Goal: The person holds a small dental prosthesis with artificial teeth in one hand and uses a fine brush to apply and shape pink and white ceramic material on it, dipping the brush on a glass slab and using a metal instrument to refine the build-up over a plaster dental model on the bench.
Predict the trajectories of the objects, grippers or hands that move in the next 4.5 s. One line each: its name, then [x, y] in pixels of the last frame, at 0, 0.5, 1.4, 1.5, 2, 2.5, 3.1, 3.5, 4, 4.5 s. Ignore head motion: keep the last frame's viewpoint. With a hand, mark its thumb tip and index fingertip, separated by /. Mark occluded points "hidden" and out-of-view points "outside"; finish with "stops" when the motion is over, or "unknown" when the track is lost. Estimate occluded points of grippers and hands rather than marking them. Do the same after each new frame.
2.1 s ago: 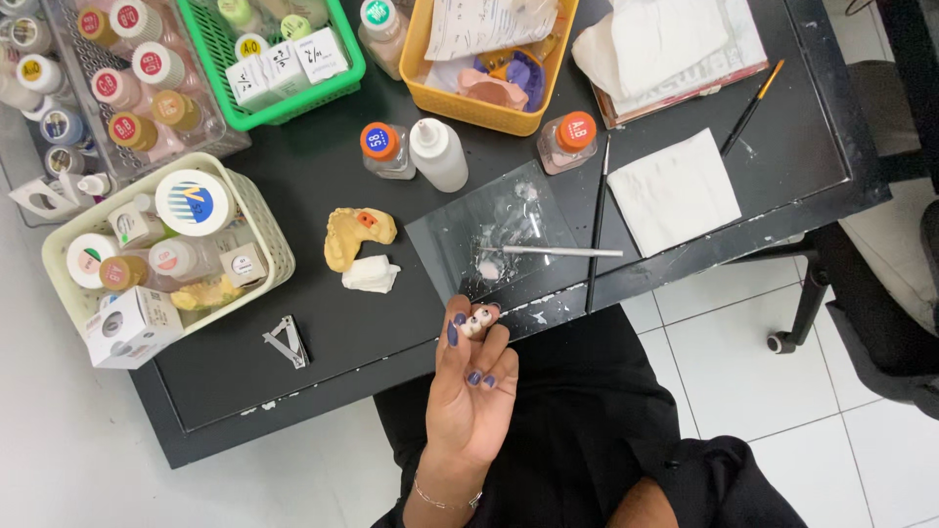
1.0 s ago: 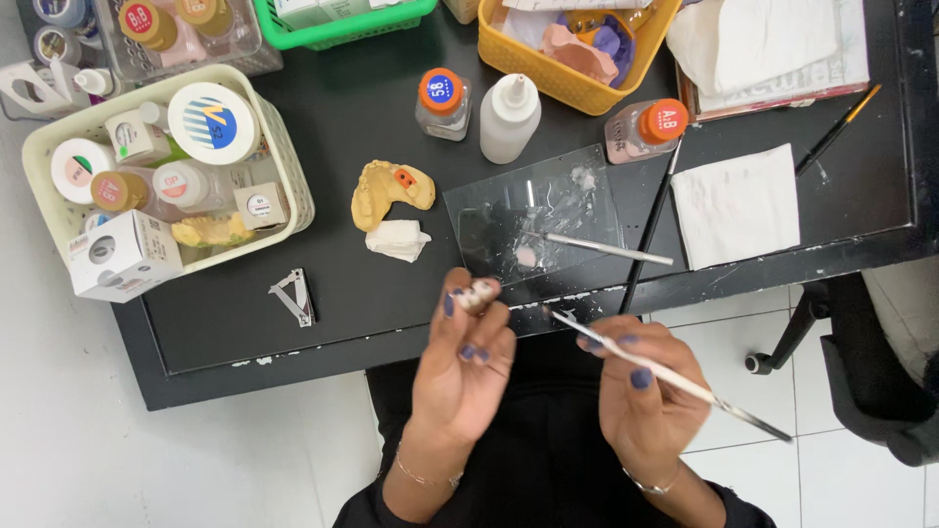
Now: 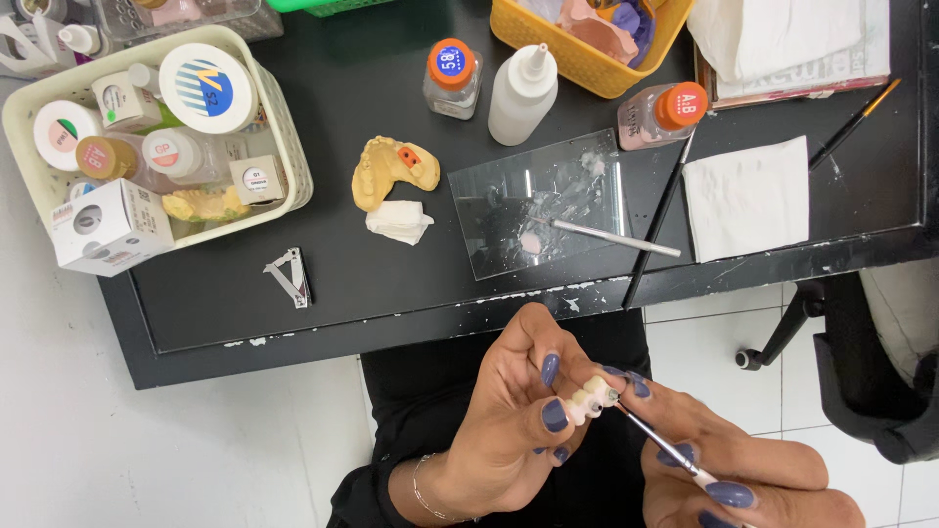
small dental bridge prosthesis: [590, 399] [590, 410] [453, 333] [453, 329] [457, 328] [524, 350] [564, 375] stops
fine white-handled brush: [710, 484] [702, 494] [654, 325] [656, 325] [659, 309] [748, 376] [723, 460] [715, 468] [707, 465] [718, 465]
left hand: [557, 396]/[546, 362] [558, 411]/[545, 370] [425, 341]/[429, 322] [424, 336]/[430, 319] [427, 334]/[435, 318] [496, 356]/[487, 336] [534, 387]/[519, 354] [552, 391]/[521, 350] [550, 399]/[520, 354] [545, 392]/[522, 354]
right hand: [682, 447]/[653, 398] [677, 454]/[670, 439] [597, 282]/[591, 278] [602, 285]/[597, 280] [604, 277]/[597, 279] [706, 379]/[700, 373] [687, 434]/[719, 436] [683, 443]/[737, 449] [666, 440]/[720, 443] [691, 436]/[738, 448]

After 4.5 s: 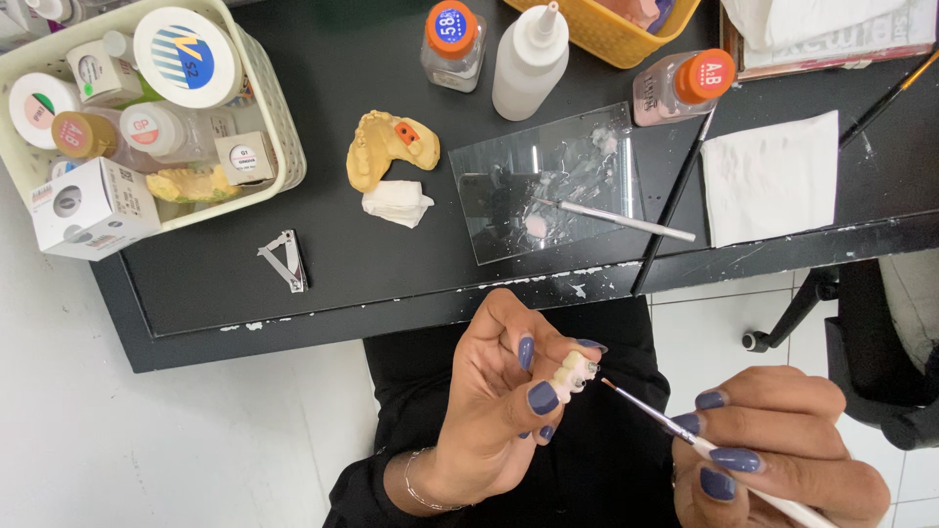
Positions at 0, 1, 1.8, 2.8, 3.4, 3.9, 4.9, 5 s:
small dental bridge prosthesis: [574, 374] [587, 387] [590, 393] [588, 393] [581, 390] [508, 350] [480, 342] [479, 336]
fine white-handled brush: [731, 466] [735, 480] [732, 482] [733, 480] [738, 480] [771, 311] [762, 282] [824, 269]
left hand: [548, 390]/[524, 347] [559, 402]/[532, 357] [561, 410]/[537, 363] [558, 406]/[534, 361] [548, 391]/[534, 358] [475, 349]/[478, 333] [448, 337]/[454, 326] [448, 335]/[456, 322]
right hand: [702, 435]/[753, 450] [703, 450]/[764, 465] [697, 453]/[759, 468] [699, 452]/[765, 469] [703, 453]/[776, 460] [702, 261]/[698, 260] [706, 223]/[708, 217] [772, 219]/[775, 215]

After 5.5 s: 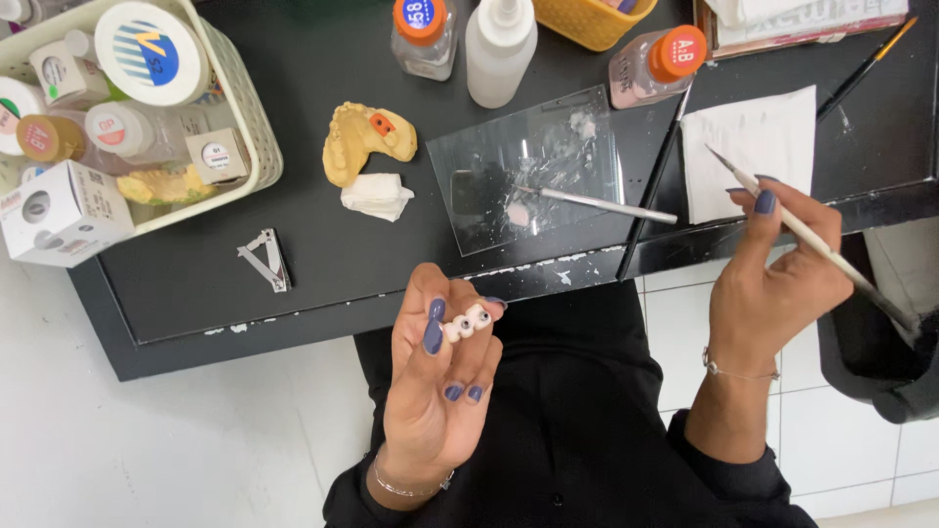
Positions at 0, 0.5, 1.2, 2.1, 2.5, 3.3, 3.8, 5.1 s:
small dental bridge prosthesis: [467, 323] [446, 318] [452, 317] [527, 357] [534, 360] [542, 365] stops
fine white-handled brush: [810, 238] [676, 241] [674, 233] [722, 434] [722, 440] [713, 452] [712, 447] [722, 451]
left hand: [435, 322]/[441, 310] [415, 317]/[426, 307] [420, 315]/[423, 306] [494, 367]/[482, 335] [501, 368]/[488, 337] [512, 375]/[493, 344] stops
right hand: [758, 196]/[758, 195] [625, 224]/[622, 222] [622, 216]/[616, 219] [724, 429]/[717, 421] [716, 431]/[715, 425] [711, 470]/[723, 450] [701, 463]/[725, 440] [729, 476]/[727, 455]

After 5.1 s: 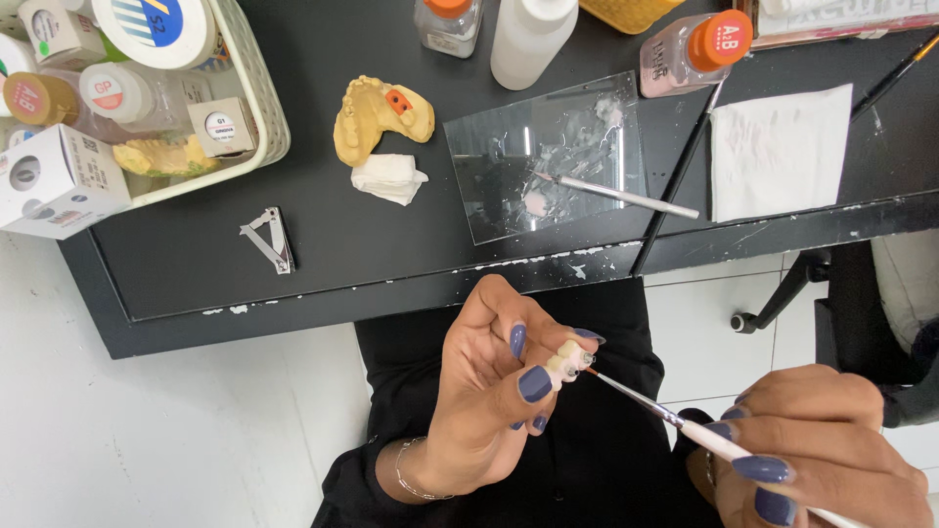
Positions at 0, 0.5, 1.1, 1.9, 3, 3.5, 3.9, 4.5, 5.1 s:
small dental bridge prosthesis: [568, 362] [570, 363] [573, 362] [578, 360] [577, 366] stops
fine white-handled brush: [745, 459] [748, 460] [750, 459] [745, 461] [747, 478] [731, 475] [730, 475] [729, 480] [736, 468]
left hand: [535, 375]/[513, 336] [537, 375]/[516, 334] [542, 372]/[517, 333] [556, 378]/[522, 333] [542, 378]/[520, 340] [556, 382]/[529, 337] [560, 389]/[528, 340] [546, 375]/[527, 339] [547, 379]/[526, 342]
right hand: [752, 485]/[750, 463] [760, 480]/[754, 463] [760, 482]/[760, 466] [759, 491]/[758, 473] [794, 475]/[797, 471] [805, 436]/[790, 441] [805, 433]/[786, 440] [885, 432]/[882, 447] [820, 437]/[794, 443]

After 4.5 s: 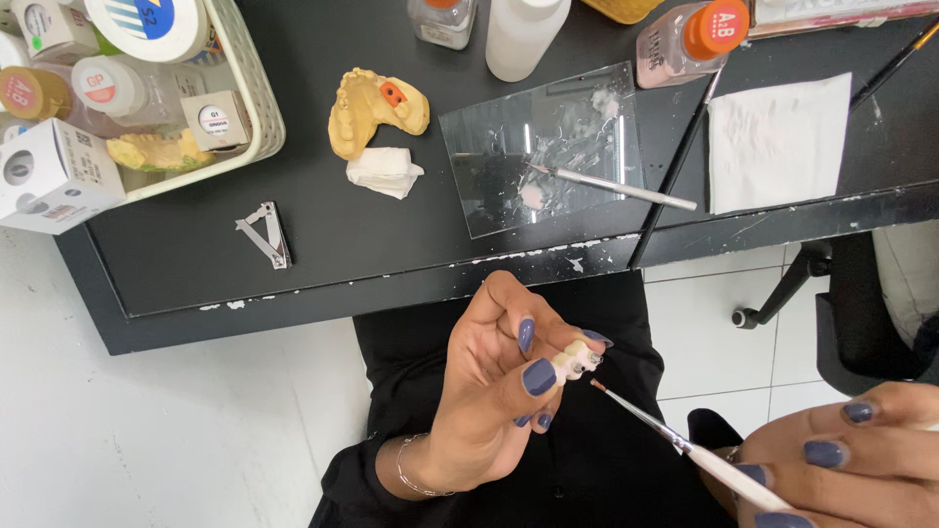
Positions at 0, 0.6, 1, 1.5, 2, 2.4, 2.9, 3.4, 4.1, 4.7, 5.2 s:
small dental bridge prosthesis: [574, 361] [576, 363] [579, 365] [587, 368] [589, 368] [587, 369] [583, 370] [584, 370] [587, 370] [589, 372] [600, 374]
fine white-handled brush: [726, 474] [733, 461] [737, 460] [742, 459] [732, 468] [736, 471] [734, 469] [736, 469] [732, 477] [736, 469] [735, 481]
left hand: [540, 367]/[522, 332] [541, 371]/[521, 334] [544, 373]/[524, 337] [557, 379]/[533, 338] [568, 386]/[534, 335] [566, 383]/[535, 336] [550, 376]/[529, 340] [547, 375]/[536, 337] [551, 374]/[538, 339] [550, 370]/[542, 337] [573, 388]/[543, 339]
right hand: [882, 425]/[879, 440] [816, 430]/[790, 436] [800, 458]/[780, 467] [812, 422]/[789, 426] [801, 427]/[788, 438] [794, 447]/[778, 456] [804, 440]/[785, 450] [800, 431]/[784, 440] [801, 429]/[786, 437] [801, 438]/[788, 447] [811, 445]/[793, 451]

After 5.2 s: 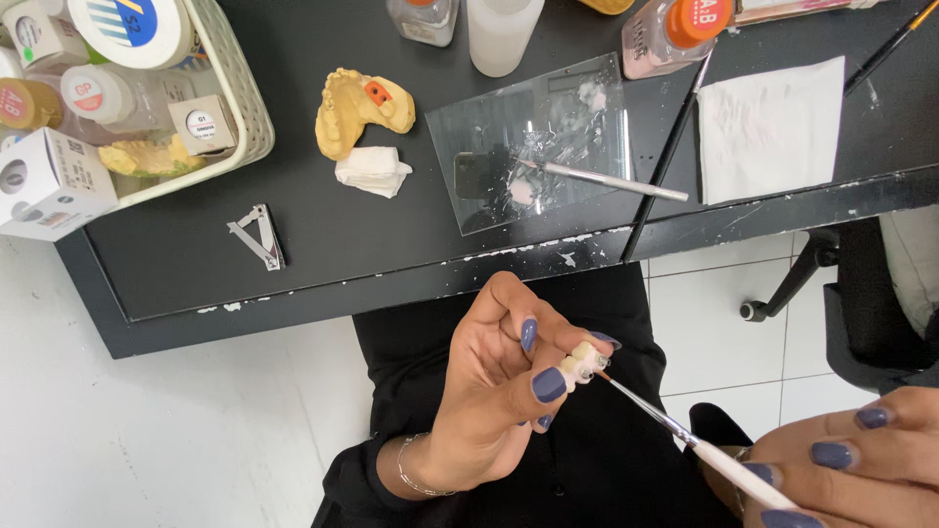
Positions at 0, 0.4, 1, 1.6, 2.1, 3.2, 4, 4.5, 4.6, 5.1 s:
small dental bridge prosthesis: [582, 364] [582, 359] [582, 353] [579, 353] [582, 354] [573, 343] [576, 213] [496, 175] [503, 178] [510, 173]
fine white-handled brush: [738, 474] [730, 474] [743, 480] [742, 479] [723, 477] hidden [644, 198] [770, 153] [779, 146] [737, 121]
left hand: [553, 377]/[527, 330] [548, 373]/[524, 329] [544, 361]/[525, 329] [540, 357]/[527, 329] [545, 364]/[528, 334] [533, 330]/[537, 321] [548, 217]/[536, 173] [474, 170]/[463, 137] [484, 173]/[473, 144] [489, 165]/[476, 139]
right hand: [814, 436]/[796, 443] [814, 436]/[800, 442] [822, 441]/[811, 445] [817, 438]/[811, 442] [808, 429]/[807, 433] [808, 408]/[821, 411] [639, 220]/[640, 181] [752, 195]/[751, 148] [757, 195]/[755, 134] [583, 205]/[587, 177]

